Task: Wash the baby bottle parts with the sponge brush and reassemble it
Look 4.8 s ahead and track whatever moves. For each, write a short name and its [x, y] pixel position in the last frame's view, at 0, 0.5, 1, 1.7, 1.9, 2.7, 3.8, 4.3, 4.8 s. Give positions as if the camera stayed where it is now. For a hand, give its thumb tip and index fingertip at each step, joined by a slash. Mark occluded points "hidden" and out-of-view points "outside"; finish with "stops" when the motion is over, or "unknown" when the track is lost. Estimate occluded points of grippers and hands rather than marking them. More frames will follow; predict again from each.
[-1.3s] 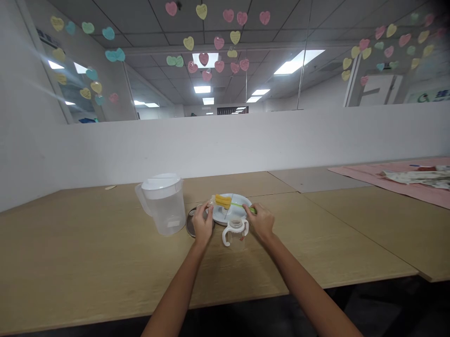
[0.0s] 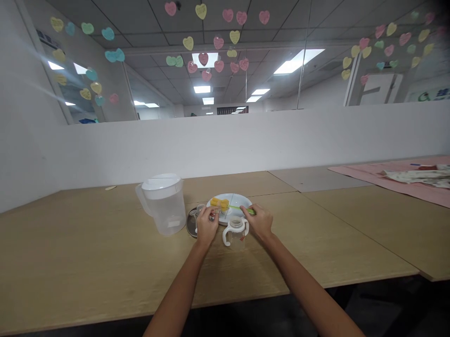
yellow sponge brush with green handle: [231, 206] [232, 206] [239, 197] [237, 200] [237, 200] [241, 205] [237, 209] stops
clear bottle nipple with straw: [214, 213] [211, 210] [196, 209] [200, 217] [200, 216] hidden hidden hidden hidden
white bottle collar ring: [225, 209] [225, 209] [225, 209] [225, 209] [225, 209] [225, 209] [220, 215] [213, 204] [220, 207]
left hand: [215, 213]/[219, 210] [211, 212]/[215, 208] [200, 209]/[200, 206] [202, 221]/[205, 218] [202, 222]/[206, 221] [209, 210]/[211, 216] [222, 218]/[221, 213] [214, 210]/[208, 200] [219, 213]/[218, 201]
right hand: [243, 207]/[248, 211] [243, 207]/[249, 211] [251, 202]/[254, 208] [249, 203]/[253, 210] [250, 203]/[253, 209] [252, 207]/[248, 207] [254, 209]/[250, 209] [255, 208]/[251, 208] [250, 207]/[248, 211]

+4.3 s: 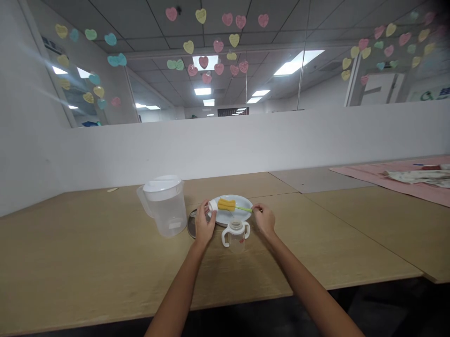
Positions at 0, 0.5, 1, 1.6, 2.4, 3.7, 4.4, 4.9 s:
yellow sponge brush with green handle: [237, 208] [237, 210] [235, 208] [236, 207] [241, 200] [239, 204] [243, 198] [245, 193]
white bottle collar ring: [213, 205] [221, 208] [218, 209] [214, 208] [201, 212] hidden [206, 226] [206, 226]
clear baby bottle with white handles: [236, 234] [236, 234] [236, 234] [236, 234] [236, 234] [236, 234] [245, 232] [207, 208]
left hand: [214, 211]/[209, 202] [220, 215]/[219, 202] [219, 213]/[217, 204] [214, 211]/[214, 204] [201, 211]/[200, 207] [209, 219]/[204, 213] [249, 238]/[244, 220] [215, 210]/[202, 200]
right hand: [256, 209]/[251, 210] [250, 208]/[249, 213] [244, 207]/[249, 211] [246, 206]/[250, 213] [252, 204]/[255, 209] [249, 204]/[254, 209] [254, 201]/[258, 206] [256, 203]/[256, 208]

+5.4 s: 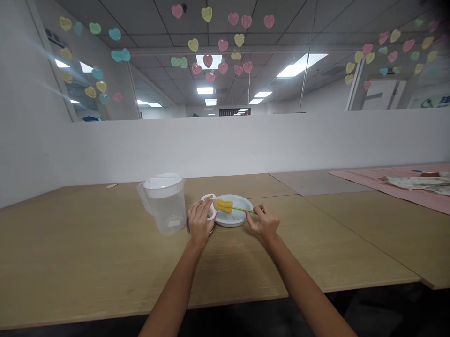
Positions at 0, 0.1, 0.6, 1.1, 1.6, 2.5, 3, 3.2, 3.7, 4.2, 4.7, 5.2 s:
yellow sponge brush with green handle: [235, 208] [234, 211] [236, 205] [254, 204] [255, 215] [257, 219] stops
clear bottle nipple with straw: [194, 217] [194, 217] [194, 217] [194, 217] [194, 217] [194, 217] hidden hidden hidden [199, 204] [222, 196] [223, 209]
clear baby bottle with white handles: [205, 209] [208, 210] [201, 208] [212, 212] [227, 221] [240, 232] stops
thin wire straw brush: [231, 211] [231, 211] [231, 211] [231, 211] hidden hidden [228, 180] [226, 181] [225, 185] [228, 181] [233, 172] [227, 179]
left hand: [214, 212]/[212, 201] [214, 215]/[217, 203] [205, 214]/[212, 200] [216, 213]/[199, 202] [230, 226]/[221, 209] [235, 230]/[231, 214] [206, 218]/[203, 224] [207, 218]/[202, 223] [208, 219]/[203, 226] [197, 212]/[201, 207] [218, 200]/[221, 196] [223, 209]/[225, 207]
right hand: [248, 212]/[253, 213] [246, 214]/[251, 214] [250, 207]/[255, 209] [265, 215]/[261, 210] [261, 219]/[260, 216] [232, 212]/[232, 215] [233, 193]/[233, 196] [233, 194]/[233, 196] [233, 196]/[233, 199] [235, 193]/[234, 195] [234, 180]/[233, 184] [230, 184]/[228, 188]

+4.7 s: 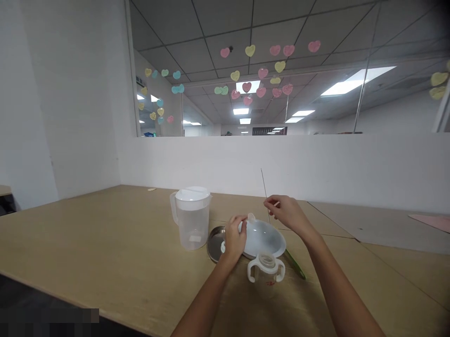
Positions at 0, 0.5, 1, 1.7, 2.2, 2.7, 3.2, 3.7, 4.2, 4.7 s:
clear bottle nipple with straw: [250, 219] [249, 234] [249, 234] [245, 232] [247, 232] [247, 234] [249, 232] [248, 232] [239, 230] [244, 233]
thin wire straw brush: [266, 195] [259, 201] [258, 210] [257, 220] [259, 219] [255, 222] [251, 222] [250, 223] hidden hidden
left hand: [245, 222]/[249, 218] [250, 233]/[252, 231] [251, 236]/[253, 234] [247, 233]/[250, 232] [249, 233]/[252, 232] [251, 234]/[254, 235] [250, 234]/[252, 241] [248, 233]/[249, 244] [247, 231]/[251, 236] [251, 236]/[253, 236]
right hand: [266, 203]/[265, 207] [260, 207]/[259, 210] [255, 221]/[253, 222] [256, 224]/[256, 227] [258, 223]/[258, 224] [254, 227]/[255, 228] [248, 202]/[253, 223] [245, 208]/[249, 227] [241, 226]/[242, 230] [244, 224]/[250, 232]

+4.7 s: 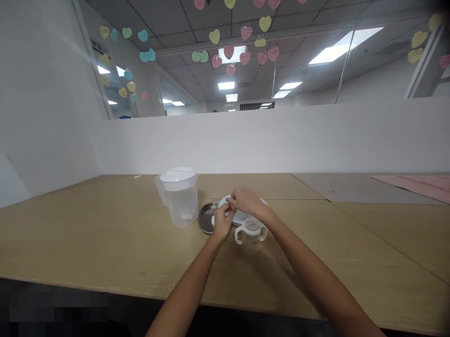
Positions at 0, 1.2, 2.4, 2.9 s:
clear bottle nipple with straw: [229, 207] [237, 207] [234, 204] [236, 201]
thin wire straw brush: hidden [240, 194] [231, 197] [240, 191]
right hand: [228, 199]/[234, 205] [238, 180]/[245, 193] [227, 185]/[237, 203] [242, 169]/[251, 196]

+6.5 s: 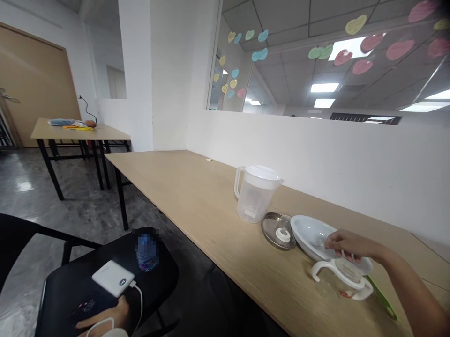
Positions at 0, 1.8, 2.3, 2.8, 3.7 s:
clear bottle nipple with straw: hidden hidden hidden [338, 232] [317, 236]
smartphone: [86, 306] hidden hidden [157, 239] hidden

